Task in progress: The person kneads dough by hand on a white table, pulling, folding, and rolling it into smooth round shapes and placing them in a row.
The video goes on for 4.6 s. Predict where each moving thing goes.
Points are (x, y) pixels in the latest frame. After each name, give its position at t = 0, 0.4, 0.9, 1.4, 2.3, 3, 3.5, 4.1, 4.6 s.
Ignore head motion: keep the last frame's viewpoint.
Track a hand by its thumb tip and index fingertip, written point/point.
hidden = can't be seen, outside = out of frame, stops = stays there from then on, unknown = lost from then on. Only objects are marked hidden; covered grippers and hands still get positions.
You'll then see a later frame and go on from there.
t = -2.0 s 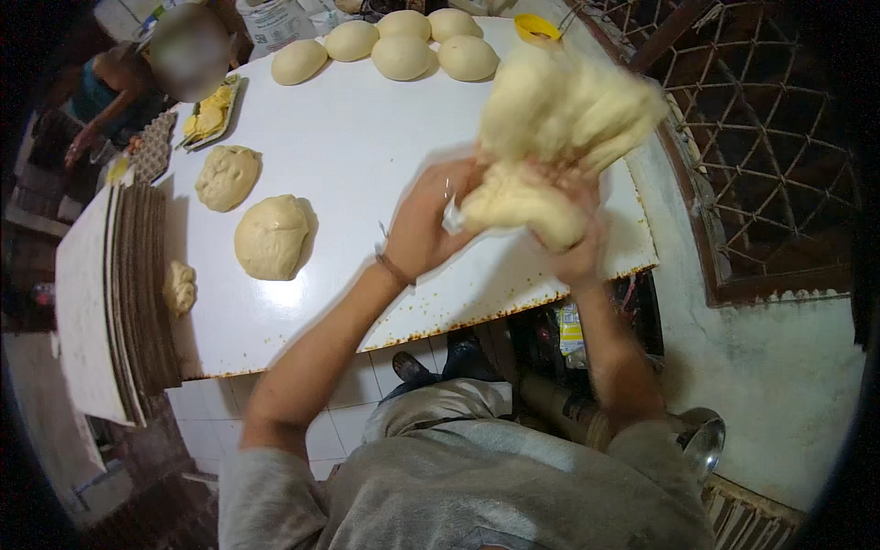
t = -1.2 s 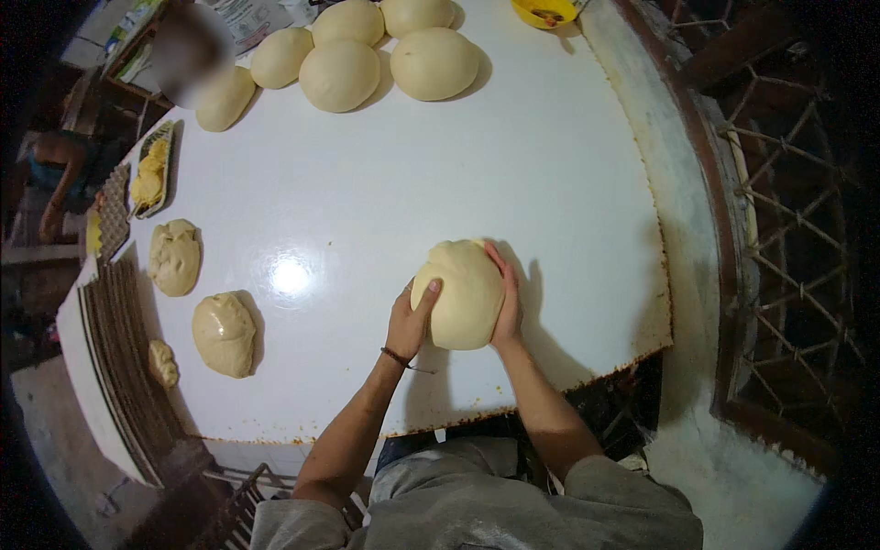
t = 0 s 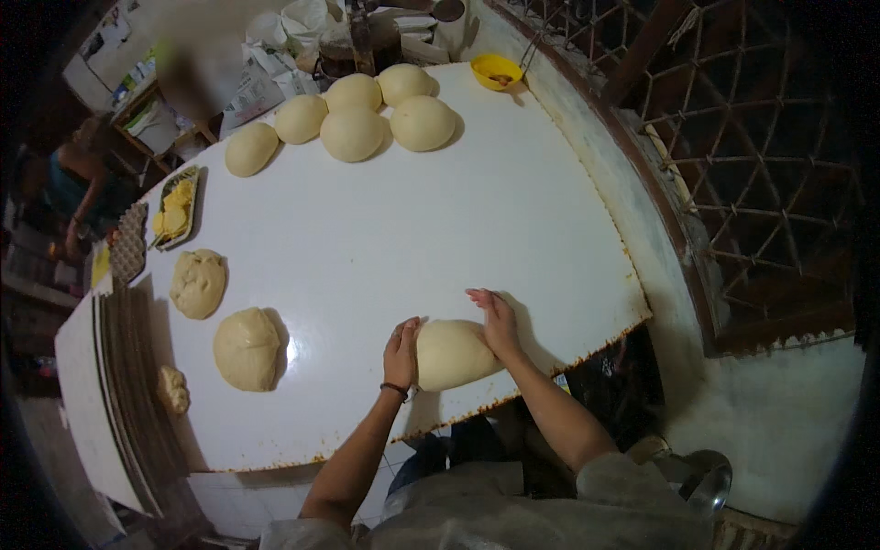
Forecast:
large pale dough ball: (455, 353) (460, 297) (458, 277) (458, 374) (456, 264) (457, 386) (467, 306) (455, 280) (460, 400)
left hand: (409, 335)/(415, 330) (412, 296)/(424, 286) (433, 248)/(434, 246) (442, 347)/(427, 328) (415, 215)/(429, 223) (431, 367)/(435, 349) (416, 302)/(439, 285) (421, 227)/(436, 241) (441, 392)/(442, 369)
right hand: (474, 312)/(469, 299) (467, 230)/(440, 245) (458, 234)/(451, 248) (453, 343)/(456, 329) (449, 218)/(436, 224) (432, 366)/(437, 346) (481, 269)/(453, 268) (467, 228)/(444, 242) (455, 386)/(447, 369)

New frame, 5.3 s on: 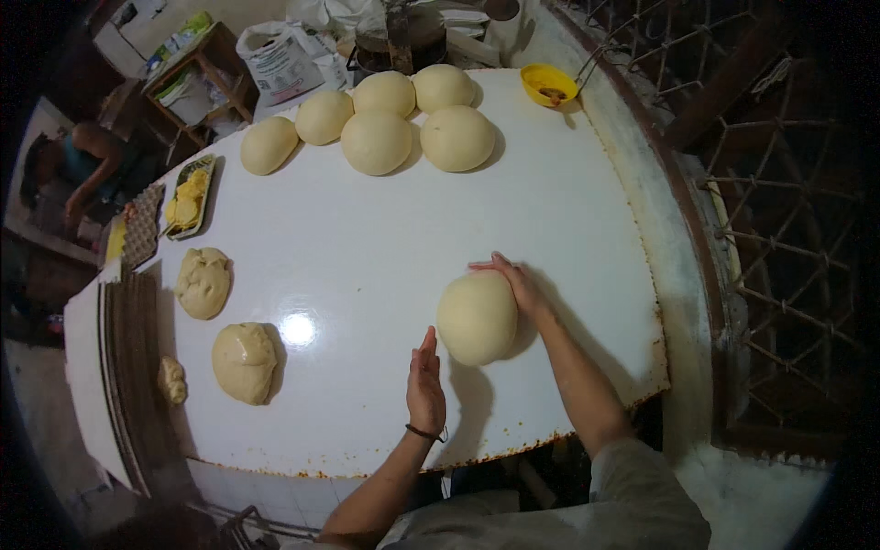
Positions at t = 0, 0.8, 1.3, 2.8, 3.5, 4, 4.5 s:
large pale dough ball: (477, 316) (464, 419) (473, 402) (476, 396) (465, 302) (464, 402) (463, 394)
left hand: (417, 345)/(426, 318) (431, 420)/(434, 398) (427, 382)/(434, 361) (435, 371)/(447, 356) (415, 264)/(436, 260) (423, 381)/(440, 379) (404, 354)/(431, 353)
right hand: (495, 257)/(475, 261) (461, 399)/(450, 392) (538, 378)/(506, 360) (499, 362)/(491, 347) (480, 230)/(454, 250) (468, 377)/(465, 369) (500, 353)/(484, 344)

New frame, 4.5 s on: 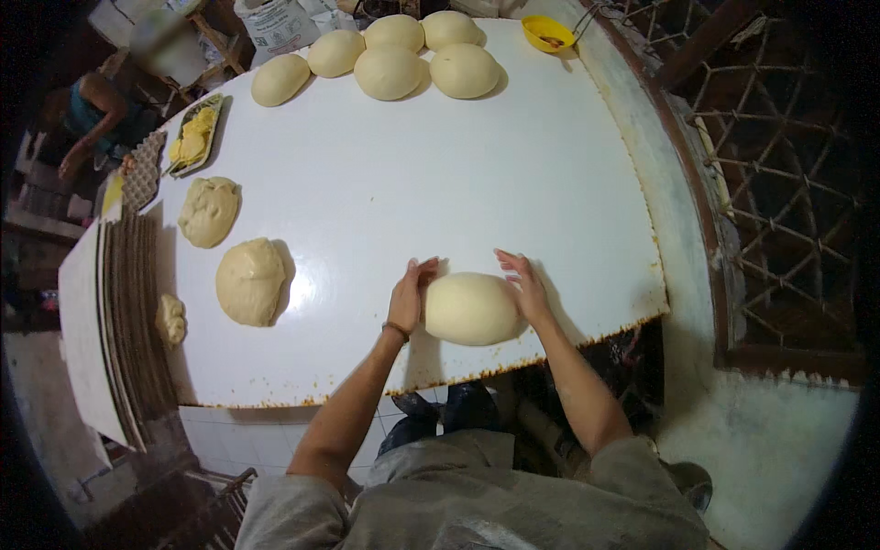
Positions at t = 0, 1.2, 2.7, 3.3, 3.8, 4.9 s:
large pale dough ball: (472, 308) (346, 56) hidden (325, 94) stops
large pale dough ball: (252, 282) (252, 282) outside (463, 363) (464, 272) (457, 345)
left hand: (416, 263)/(440, 266) (202, 279)/(205, 271) (456, 74)/outside (443, 417)/(443, 390) (489, 297)/(475, 256) (448, 407)/(441, 373)
right hand: (508, 261)/(491, 258) (378, 52)/(347, 50) (561, 35)/outside (473, 413)/(471, 391) (524, 211)/(515, 208) (475, 404)/(476, 376)

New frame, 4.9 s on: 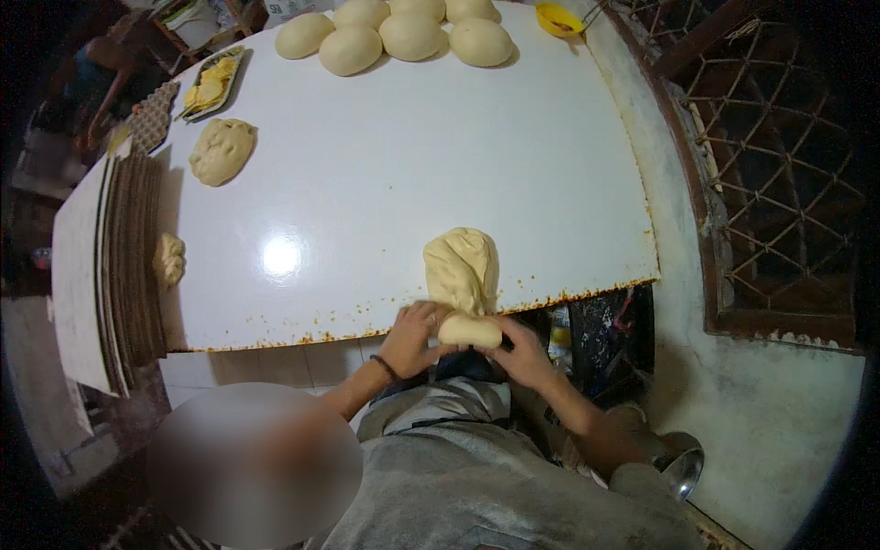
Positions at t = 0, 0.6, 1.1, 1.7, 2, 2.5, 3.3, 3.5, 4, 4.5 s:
large pale dough ball: (463, 282) (443, 227) (639, 53) (466, 269) (469, 239) (478, 151) (461, 255) (459, 200) (474, 166) (477, 226)
left hand: (449, 348)/(445, 313) (447, 182)/(438, 195) (519, 148)/(527, 71) (438, 242)/(422, 216) (500, 221)/(485, 199) (480, 139)/(469, 138) (443, 258)/(434, 231) (435, 161)/(412, 147) (411, 137)/(412, 146) (446, 196)/(447, 204)
right hand: (477, 344)/(480, 315) (486, 209)/(483, 197) (681, 126)/(649, 87) (469, 232)/(489, 208) (524, 164)/(528, 163) (489, 152)/(483, 141) (477, 251)/(481, 240) (496, 172)/(501, 163) (520, 125)/(505, 130) (489, 183)/(473, 201)

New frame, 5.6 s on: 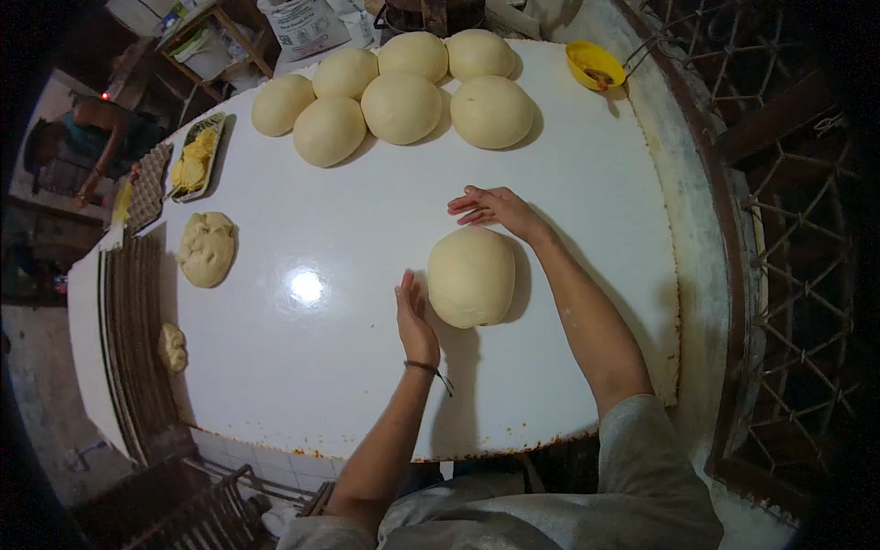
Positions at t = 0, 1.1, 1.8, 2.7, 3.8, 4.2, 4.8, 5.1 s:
large pale dough ball: (472, 276) (458, 427) (486, 293) (485, 383) (420, 438) (449, 374) (384, 294) (396, 316)
left hand: (401, 274)/(416, 257) (416, 375)/(437, 361) (463, 252)/(474, 246) (436, 339)/(462, 322) (408, 444)/(412, 417) (402, 354)/(416, 330) (311, 298)/(326, 289) (353, 269)/(376, 270)
right hand: (463, 195)/(453, 209) (516, 383)/(483, 369) (504, 241)/(493, 251) (551, 344)/(517, 327) (438, 435)/(437, 412) (499, 360)/(489, 337) (381, 218)/(371, 237) (389, 266)/(381, 277)

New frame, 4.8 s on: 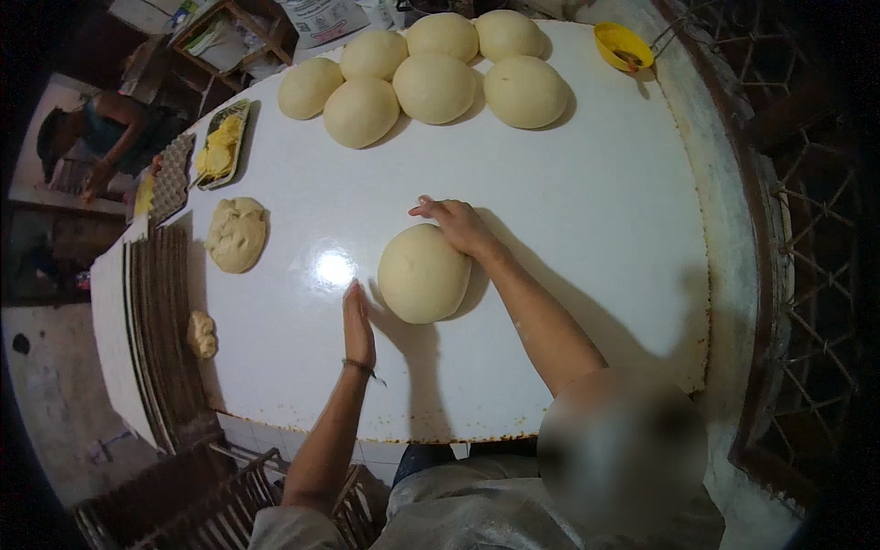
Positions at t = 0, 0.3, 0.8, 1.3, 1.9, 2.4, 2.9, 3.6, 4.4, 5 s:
large pale dough ball: (424, 274) (435, 296) (428, 428) (468, 337) (489, 311) (457, 433) (477, 371) (481, 315) (485, 353) (482, 283)
left hand: (348, 279)/(362, 269) (390, 249)/(413, 249) (400, 408)/(409, 390) (412, 336)/(435, 316) (463, 264)/(479, 267) (436, 419)/(446, 401) (419, 334)/(454, 320) (448, 280)/(460, 274) (439, 325)/(452, 306) (411, 238)/(432, 222)
right hand: (420, 197)/(408, 217) (428, 245)/(418, 257) (412, 414)/(406, 399) (508, 292)/(469, 292) (514, 252)/(487, 260) (463, 413)/(461, 394) (527, 327)/(492, 308) (494, 262)/(485, 267) (521, 312)/(513, 293) (499, 198)/(473, 209)

